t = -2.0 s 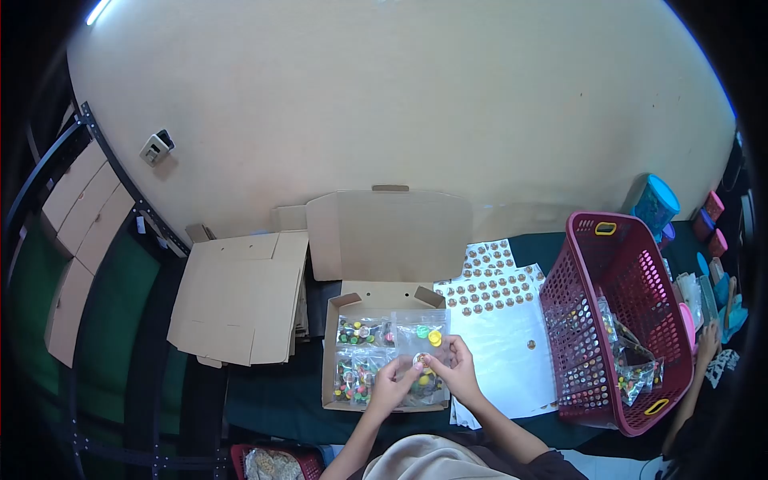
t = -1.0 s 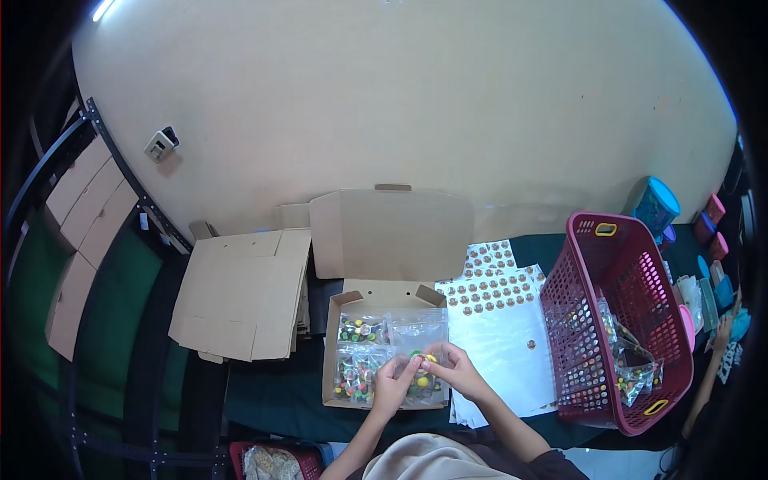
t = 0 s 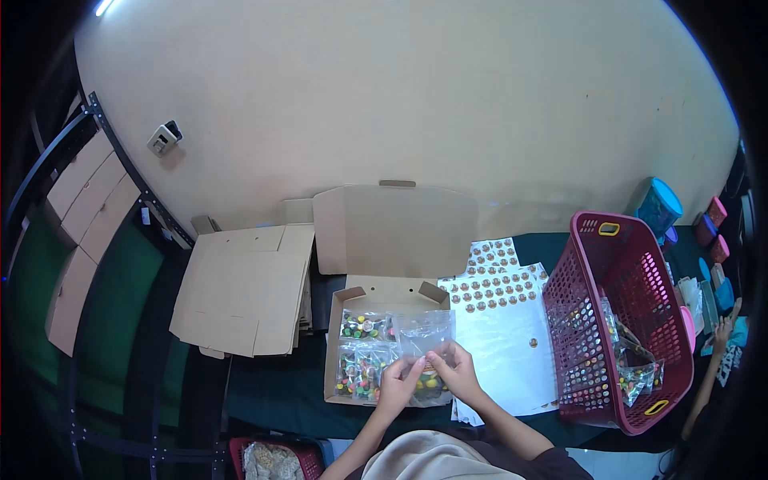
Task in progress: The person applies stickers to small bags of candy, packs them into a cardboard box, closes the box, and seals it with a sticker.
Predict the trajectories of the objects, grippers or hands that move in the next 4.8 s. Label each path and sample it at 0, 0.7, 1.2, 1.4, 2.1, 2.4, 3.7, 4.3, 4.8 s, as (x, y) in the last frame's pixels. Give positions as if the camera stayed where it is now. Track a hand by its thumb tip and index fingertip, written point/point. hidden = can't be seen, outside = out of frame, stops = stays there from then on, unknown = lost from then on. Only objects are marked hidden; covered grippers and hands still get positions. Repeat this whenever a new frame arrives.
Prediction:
clear bag of yellow and green candy: (426, 348) (427, 344) (418, 352) (418, 357) (405, 365) (396, 357) (408, 340) (401, 338) (398, 343)
left hand: (423, 364)/(425, 363) (422, 364)/(423, 361) (393, 341)/(397, 335) (398, 341)/(399, 338) (408, 353)/(407, 351) (381, 327)/(379, 332) (396, 327)/(398, 333) (362, 331)/(366, 320) (374, 347)/(387, 342)
right hand: (430, 357)/(433, 358) (438, 349)/(433, 348) (424, 372)/(426, 357) (424, 370)/(433, 342) (419, 365)/(428, 362) (416, 366)/(427, 363) (423, 347)/(432, 343) (445, 342)/(444, 340) (465, 333)/(461, 318)

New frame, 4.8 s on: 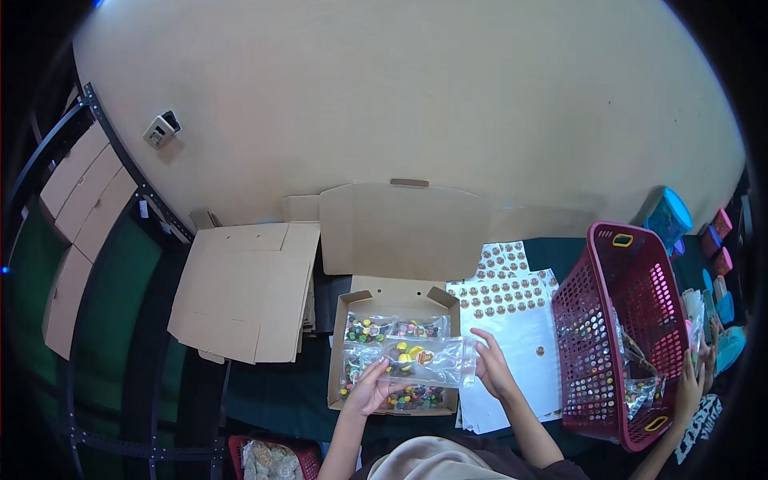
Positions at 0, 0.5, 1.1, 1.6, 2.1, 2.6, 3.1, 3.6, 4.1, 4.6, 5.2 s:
clear bag of yellow and green candy: (410, 360) (383, 329) (372, 326) stops
clear bag of pink, green and brown candy: hidden hidden hidden hidden hidden (607, 386) (664, 285) (519, 359) (454, 350) (432, 347) (426, 348)
left hand: (383, 360)/(396, 354) (362, 355)/(356, 348) (389, 373)/(375, 360) (405, 392)/(396, 372) (410, 393)/(397, 372) (404, 394)/(390, 373) (424, 388)/(418, 374) (456, 376)/(465, 377) (432, 379)/(433, 371) (424, 356)/(426, 350) (410, 351)/(415, 345)
right hand: (479, 348)/(475, 332) (418, 332)/(417, 319) (399, 335)/(405, 322) (447, 352)/(444, 351) (652, 348)/(650, 349) (605, 383)/(620, 364) (666, 292)/(666, 288) (533, 361)/(516, 359) (462, 366)/(457, 359) (458, 358)/(452, 352) (479, 317)/(482, 314)

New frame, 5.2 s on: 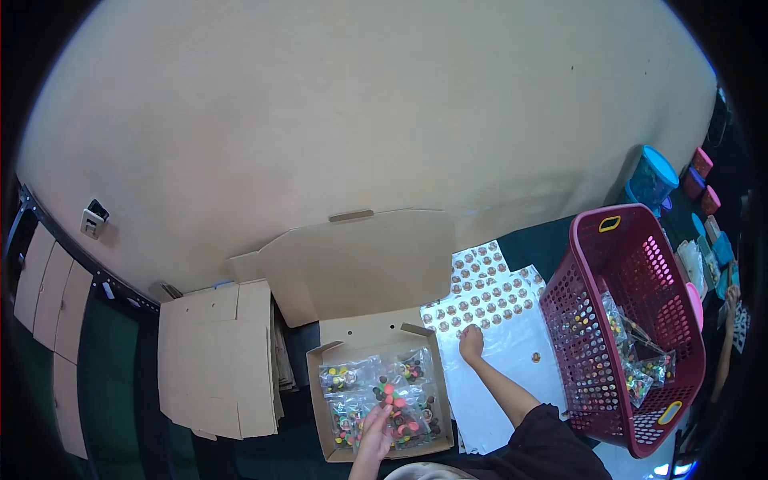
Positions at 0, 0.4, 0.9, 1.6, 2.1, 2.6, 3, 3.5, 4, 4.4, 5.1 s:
clear bag of pink, green and brown candy: (403, 402) (412, 398) (406, 407) (414, 432) stops
round brown sticker: (461, 332) (462, 333) (446, 396) (420, 455) (417, 462) (412, 469) (409, 467) (407, 463) (409, 461) (409, 453) (414, 457)
left hand: (386, 409)/(391, 400) (411, 410)/(411, 403) (408, 420)/(409, 413) (411, 441)/(415, 433) (411, 447)/(414, 436) (399, 443)/(412, 436) (394, 442)/(409, 438) (408, 449)/(411, 445) (405, 445)/(411, 441) stops
right hand: (462, 336)/(465, 333) (463, 331)/(466, 332) (458, 387)/(456, 383) (432, 438)/(441, 424) (430, 444)/(438, 431) (428, 452)/(438, 440) (427, 449)/(437, 438) (424, 447)/(434, 435) (423, 445)/(433, 435) (430, 441)/(434, 418) (420, 449)/(424, 433)

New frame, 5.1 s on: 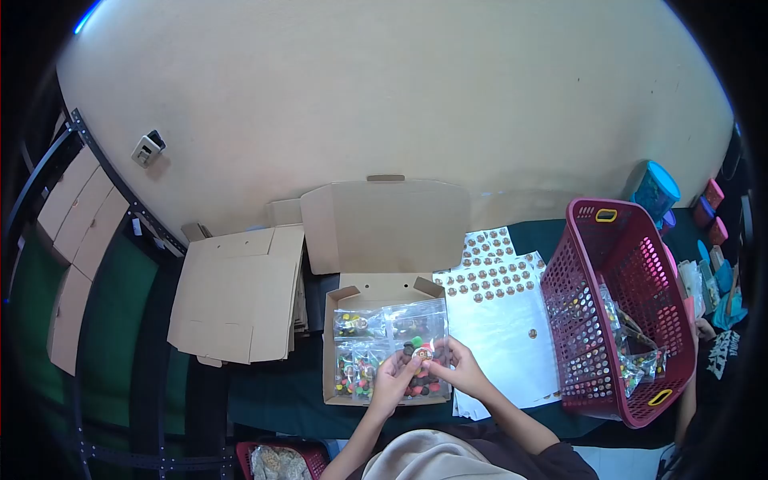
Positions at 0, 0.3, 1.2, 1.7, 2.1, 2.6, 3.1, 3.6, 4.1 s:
clear bag of pink, green and brown candy: (419, 349) (419, 347) (419, 353) (421, 355) (426, 358) (416, 372) (407, 359) (360, 360) (348, 367)
round brown sticker: (422, 354) (421, 353) (422, 363) (420, 362) (430, 368) (410, 378) hidden hidden hidden
left hand: (417, 358)/(419, 356) (419, 363)/(419, 356) (415, 357)/(420, 357) (410, 357)/(418, 361) (422, 367)/(425, 362) (376, 342)/(385, 343) (403, 352)/(405, 348) (331, 333)/(336, 338) (310, 334)/(317, 340)
right hand: (426, 365)/(430, 351) (430, 355)/(432, 350) (425, 355)/(431, 358) (426, 374)/(432, 364) (431, 362)/(438, 365) (409, 383)/(421, 374) (414, 362)/(421, 347) (370, 374)/(381, 370) (363, 383)/(372, 380)

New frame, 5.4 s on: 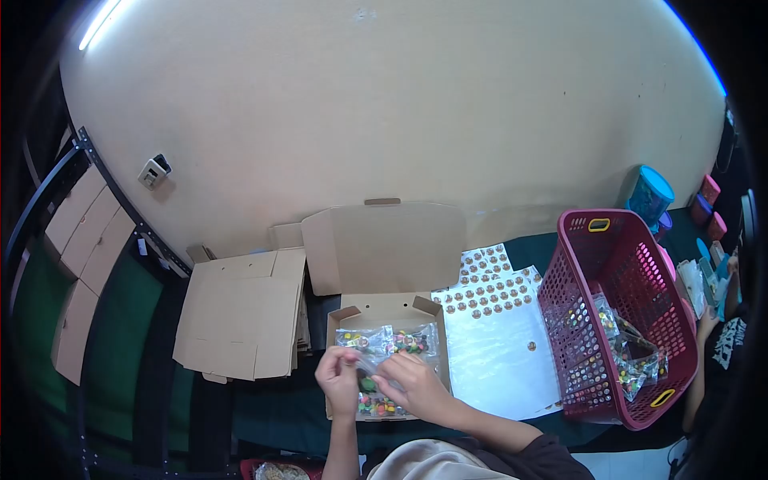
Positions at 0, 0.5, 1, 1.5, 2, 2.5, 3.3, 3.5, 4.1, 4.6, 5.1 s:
clear bag of pink, green and brown candy: (370, 373) (367, 375) (421, 359) (407, 339) (409, 341) (409, 341) (409, 341) (409, 341) hidden hidden hidden
left hand: (352, 351)/(355, 357) (338, 347)/(342, 354) (397, 386)/(398, 369) (386, 345)/(373, 340) (393, 352)/(380, 335) (333, 296)/(309, 290) (329, 291)/(331, 291) (324, 286)/(323, 284) (316, 370)/(325, 367) (317, 355)/(336, 356) (329, 361)/(334, 355)
right hand: (379, 383)/(387, 376) (388, 385)/(391, 381) (460, 332)/(450, 327) (431, 341)/(439, 322) (418, 362)/(421, 343) (456, 267)/(469, 255) (444, 266)/(445, 267) (446, 261)/(447, 261) (443, 362)/(446, 343) (442, 329)/(432, 330) (410, 389)/(413, 347)

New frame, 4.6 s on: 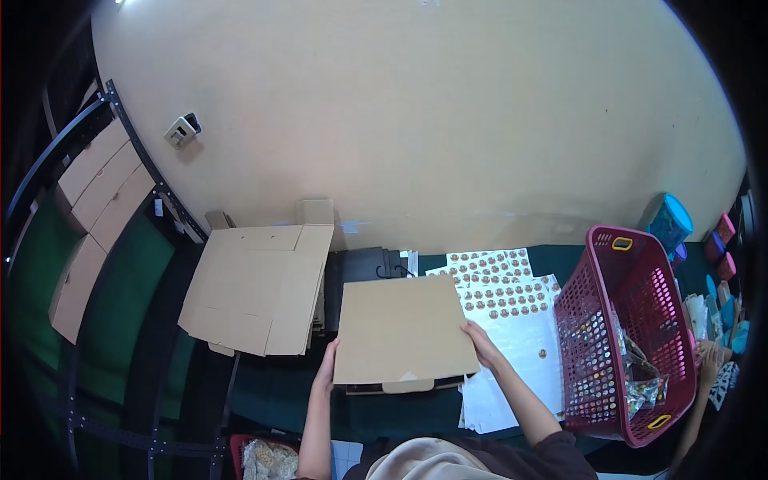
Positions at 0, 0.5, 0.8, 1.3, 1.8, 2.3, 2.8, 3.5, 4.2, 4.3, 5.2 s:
round brown sticker: (493, 314) (493, 314) (493, 314) (493, 314) (493, 314) (493, 314) (495, 313) (428, 368) (404, 385) stops
left hand: (335, 337)/(353, 340) (344, 345)/(349, 338) (345, 345)/(347, 337) (345, 343)/(348, 335) (361, 359)/(355, 341) (398, 389)/(401, 364) (397, 390)/(400, 364) unknown
right hand: (464, 324)/(452, 324) (425, 381)/(434, 339) (418, 388)/(417, 357) unknown

